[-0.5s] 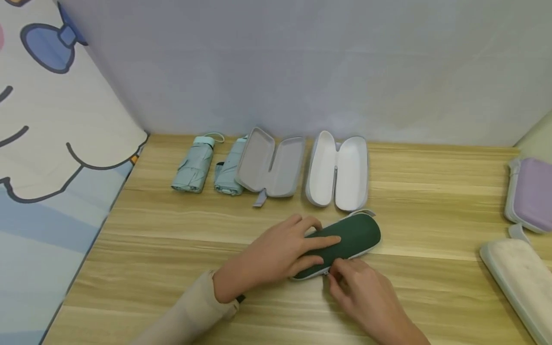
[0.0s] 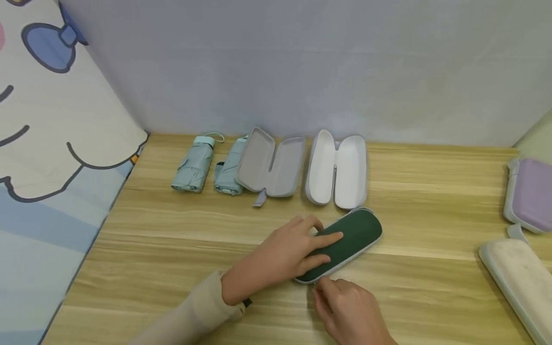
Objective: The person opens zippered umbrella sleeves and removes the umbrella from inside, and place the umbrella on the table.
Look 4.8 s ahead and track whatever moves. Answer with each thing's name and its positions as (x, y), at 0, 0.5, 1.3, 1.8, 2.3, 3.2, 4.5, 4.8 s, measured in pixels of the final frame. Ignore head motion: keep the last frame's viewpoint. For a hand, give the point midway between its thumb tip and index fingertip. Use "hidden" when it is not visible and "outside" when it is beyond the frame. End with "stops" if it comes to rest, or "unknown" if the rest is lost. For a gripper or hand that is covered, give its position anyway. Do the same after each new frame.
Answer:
dark green zippered umbrella case: (337, 246) (340, 262) (330, 267) (330, 271) (325, 259) (321, 257) (327, 250) (327, 250)
left hand: (329, 245) (335, 262) (338, 247) (317, 252) (309, 249) (309, 249) (314, 240) (314, 240)
right hand: (311, 290) (311, 313) (345, 320) (367, 288) (365, 252) (369, 265) (311, 277) (309, 277)

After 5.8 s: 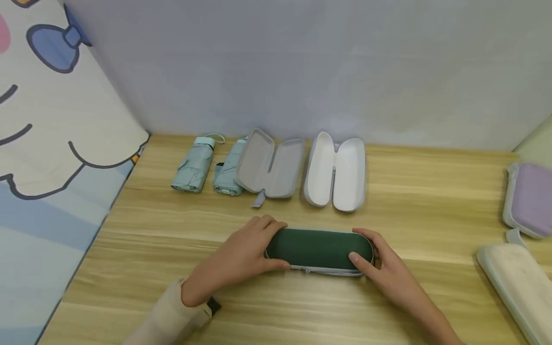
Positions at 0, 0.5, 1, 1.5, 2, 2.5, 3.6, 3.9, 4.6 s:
dark green zippered umbrella case: (320, 251) (320, 250) (321, 250) (322, 253) (323, 263) (324, 266) stops
left hand: (284, 241) (285, 240) (287, 236) (284, 226) (287, 243) (291, 256) (306, 253) (313, 247) (312, 240)
right hand: (344, 236) (345, 240) (346, 245) (349, 259) (349, 275) (351, 256) (339, 251) stops

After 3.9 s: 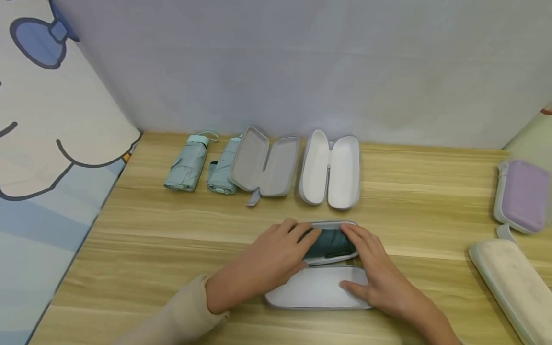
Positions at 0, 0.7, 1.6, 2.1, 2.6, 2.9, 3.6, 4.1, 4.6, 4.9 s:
dark green folded umbrella: (317, 242) (316, 243) (314, 242) (291, 208) (233, 172) (205, 165) (149, 157) (145, 163) (154, 168) (154, 168)
left hand: (309, 245) (307, 239) (296, 236) (272, 210) (220, 180) (197, 174) (151, 157) (147, 160) (154, 165) (154, 165)
right hand: (334, 249) (334, 249) (331, 250) (326, 257) (327, 257) unknown

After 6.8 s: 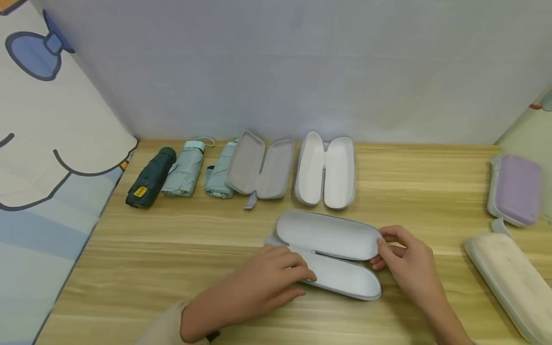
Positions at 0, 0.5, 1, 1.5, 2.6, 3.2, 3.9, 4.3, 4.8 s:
dark green zippered umbrella case: (326, 255) (377, 225) (402, 190) (393, 182) (386, 182) stops
beige zippered umbrella case: (511, 285) (511, 285) (511, 285) (511, 285) (511, 285) (511, 281) (479, 274) (444, 270) (403, 274)
left hand: (305, 281) (330, 229) (352, 170) (354, 162) (342, 190) (332, 209) (325, 231) (334, 244) (338, 255)
right hand: (366, 232) (405, 234) (420, 223) (405, 213) (462, 243) (491, 254) (455, 254) (417, 258) (373, 264)

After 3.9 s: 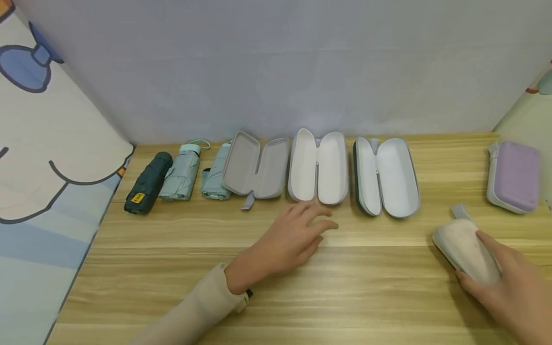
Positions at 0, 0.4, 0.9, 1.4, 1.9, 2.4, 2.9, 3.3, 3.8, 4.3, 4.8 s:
beige zippered umbrella case: (479, 265) (442, 263) (399, 269) (359, 267) (332, 264) (329, 266) stops
left hand: (323, 228) (331, 241) (336, 252) (313, 249) (286, 237) (285, 243) (284, 241) (275, 257) (270, 277) (266, 262) (281, 285)
right hand: (454, 246) (415, 252) (371, 259) (339, 263) (311, 263) (301, 261) (301, 262) (303, 261) (306, 258) (313, 252) (310, 252)

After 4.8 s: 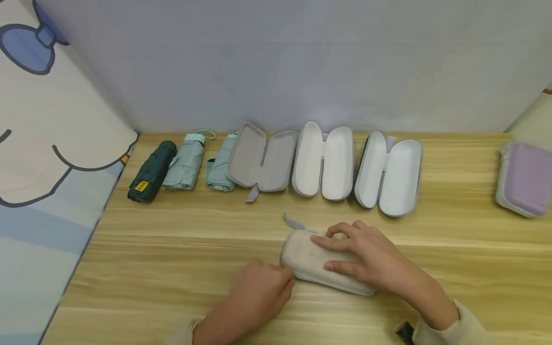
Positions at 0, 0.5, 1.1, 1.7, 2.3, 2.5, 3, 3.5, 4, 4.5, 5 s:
left hand: (284, 279) (316, 292) (345, 306) (344, 305) (297, 294) (279, 275) (270, 244) (265, 262) (271, 287) (287, 291) (305, 289)

